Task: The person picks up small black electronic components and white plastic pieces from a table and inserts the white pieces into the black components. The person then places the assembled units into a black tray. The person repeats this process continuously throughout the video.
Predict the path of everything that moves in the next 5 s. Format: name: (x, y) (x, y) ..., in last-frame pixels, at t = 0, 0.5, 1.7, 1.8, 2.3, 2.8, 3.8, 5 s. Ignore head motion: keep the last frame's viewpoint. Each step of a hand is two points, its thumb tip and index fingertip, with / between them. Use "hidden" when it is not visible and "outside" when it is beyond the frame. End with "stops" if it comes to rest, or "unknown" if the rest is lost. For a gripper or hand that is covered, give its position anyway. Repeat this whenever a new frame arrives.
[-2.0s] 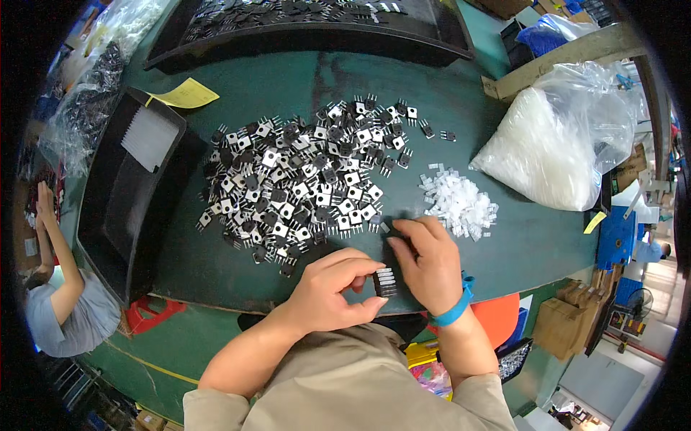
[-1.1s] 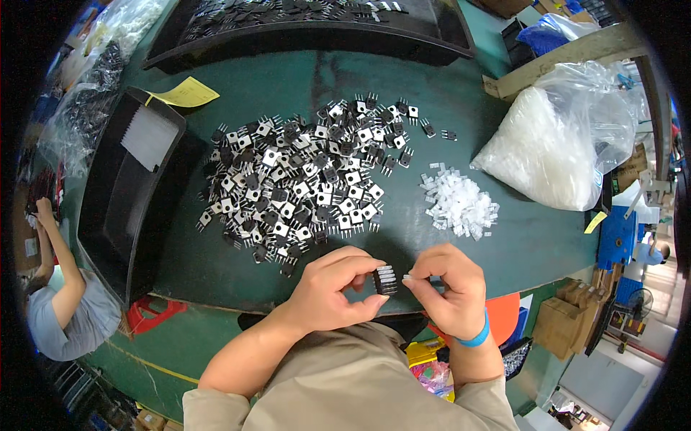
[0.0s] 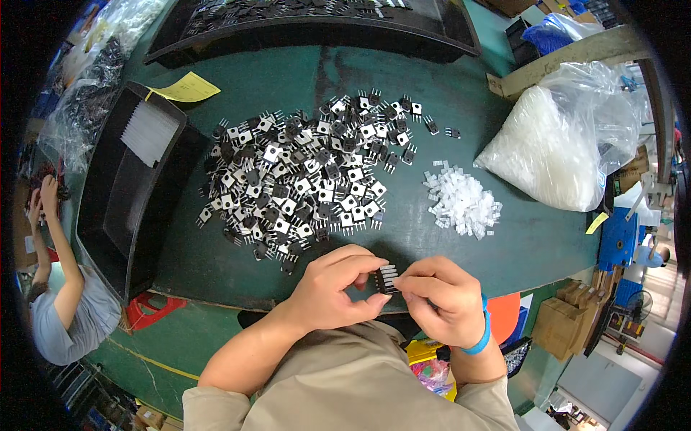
small white plastic sleeve: hidden hidden (440, 222) (438, 222) (411, 270) (394, 278) hidden hidden
right hand: (414, 291)/(401, 284) (421, 293)/(405, 288) (445, 235)/(446, 229) (442, 229)/(446, 225) (412, 279)/(418, 268) (412, 283)/(404, 274) (423, 261)/(431, 255) (412, 298)/(406, 288)

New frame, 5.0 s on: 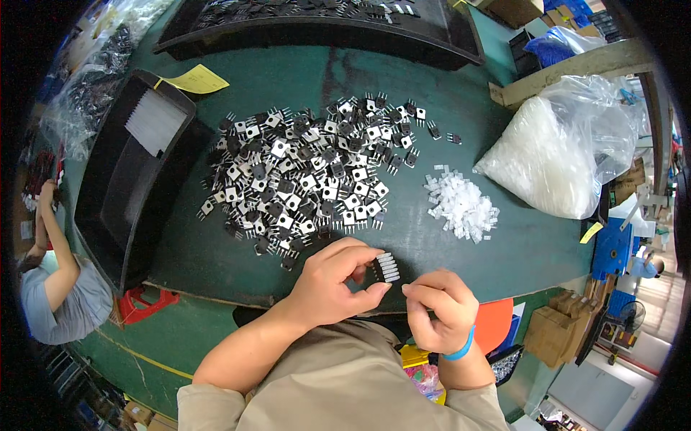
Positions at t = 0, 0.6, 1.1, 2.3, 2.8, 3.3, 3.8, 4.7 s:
stack of black transistors: (385, 267) (368, 283) (300, 299) (138, 169) (178, 168) (178, 166) (191, 170) (200, 167)
left hand: (382, 286)/(380, 256) (360, 300)/(364, 264) (299, 318)/(288, 277) (141, 182)/(134, 169) (182, 181)/(173, 169) (181, 180)/(169, 176) (184, 175)/(181, 175) (187, 172)/(192, 179)
right hand: (410, 297)/(406, 287) (376, 301)/(371, 265) (316, 314)/(284, 277) (273, 300)/(255, 265) (271, 303)/(255, 277) (271, 303)/(255, 281) (274, 303)/(258, 284) (278, 297)/(258, 288)

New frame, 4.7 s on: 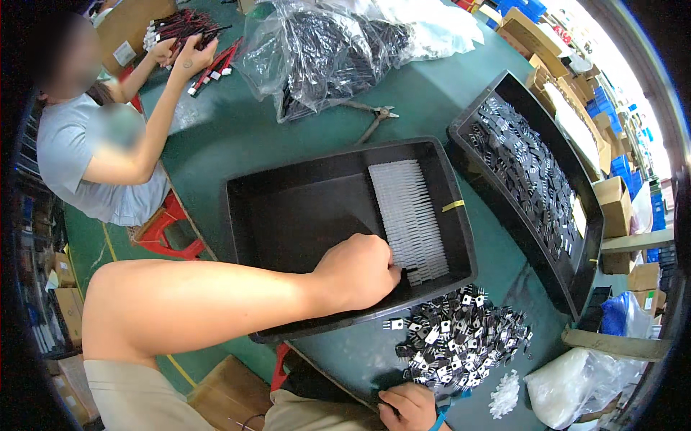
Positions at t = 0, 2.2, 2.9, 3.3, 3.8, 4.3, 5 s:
stack of black transistors: hidden hidden (443, 380) (449, 395) (444, 393) (448, 392) (449, 404)
black three-pin transistor: hidden hidden hidden hidden (473, 378) (462, 398) hidden
left hand: (392, 271)/(382, 271) outside (442, 384)/(445, 378) (444, 398)/(443, 399) (439, 400)/(440, 396) (445, 396)/(447, 391) (439, 406)/(446, 403)
right hand: (385, 403)/(384, 394) (471, 378)/(479, 371) (463, 384)/(475, 375) (459, 397)/(462, 396) (467, 388)/(478, 382) (465, 403)/(468, 397) (449, 412)/(455, 409)

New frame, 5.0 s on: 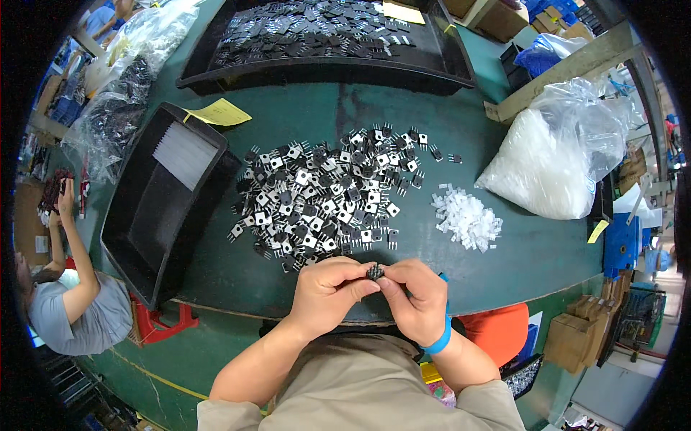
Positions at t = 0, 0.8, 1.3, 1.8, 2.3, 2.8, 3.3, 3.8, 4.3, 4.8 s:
stack of black transistors: (375, 273) (371, 267) (368, 274) (360, 276) (365, 270) (388, 281) (403, 274) (407, 273) (416, 291) (415, 291)
small white plastic sleeve: hidden hidden hidden hidden hidden hidden hidden (454, 240) (424, 279) hidden
left hand: (370, 281)/(373, 273) (371, 279)/(371, 265) (366, 284)/(366, 273) (359, 289)/(359, 272) (366, 283)/(365, 269) (385, 293)/(385, 277) (401, 286)/(403, 271) (405, 284)/(408, 269) (409, 302)/(414, 281) (409, 303)/(415, 281)
right hand: (381, 282)/(382, 274) (384, 272)/(387, 266) (376, 283)/(378, 278) (386, 262)/(384, 243) (388, 273)/(395, 267) (397, 289)/(400, 284) (459, 245)/(462, 239) (457, 245)/(463, 238) (429, 279)/(429, 274) (437, 281)/(430, 273)

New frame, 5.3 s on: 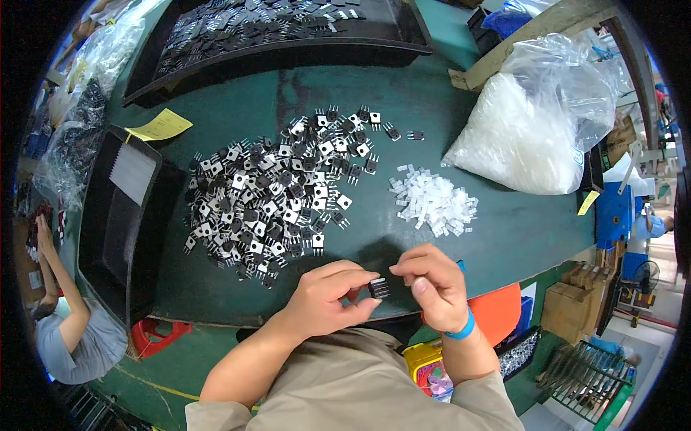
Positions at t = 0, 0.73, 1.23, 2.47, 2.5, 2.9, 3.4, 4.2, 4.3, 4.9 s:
small white plastic sleeve: hidden (432, 219) (431, 253) hidden hidden hidden hidden hidden hidden hidden
small white plastic sleeve: hidden hidden hidden hidden hidden hidden (445, 231) (395, 287) (391, 288) (387, 289)
right hand: (414, 282)/(397, 271) (437, 223)/(440, 216) (434, 254)/(433, 249) (405, 285)/(396, 275) (408, 285)/(398, 273) (411, 295)/(395, 285) (452, 236)/(456, 228) (404, 289)/(407, 282) (400, 291)/(403, 284) (413, 296)/(398, 291)

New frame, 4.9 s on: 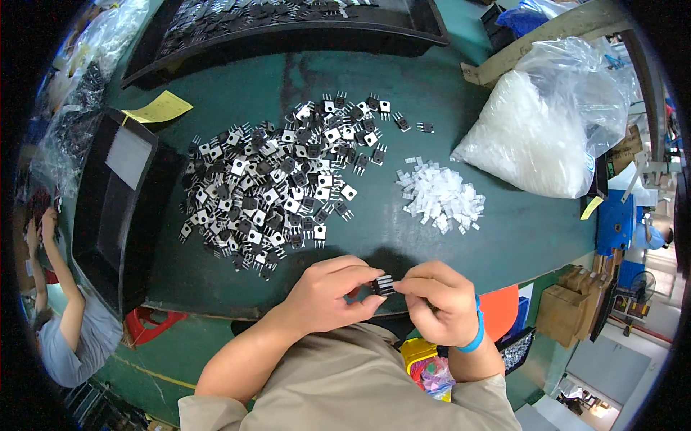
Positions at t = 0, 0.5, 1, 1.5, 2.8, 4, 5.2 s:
small white plastic sleeve: hidden (438, 219) (429, 245) (389, 285) hidden hidden hidden
right hand: (415, 294)/(401, 288) (443, 229)/(450, 221) (433, 249)/(436, 245) (397, 289)/(398, 281) (403, 289)/(404, 283) (406, 307)/(396, 299) (393, 302)/(393, 261)

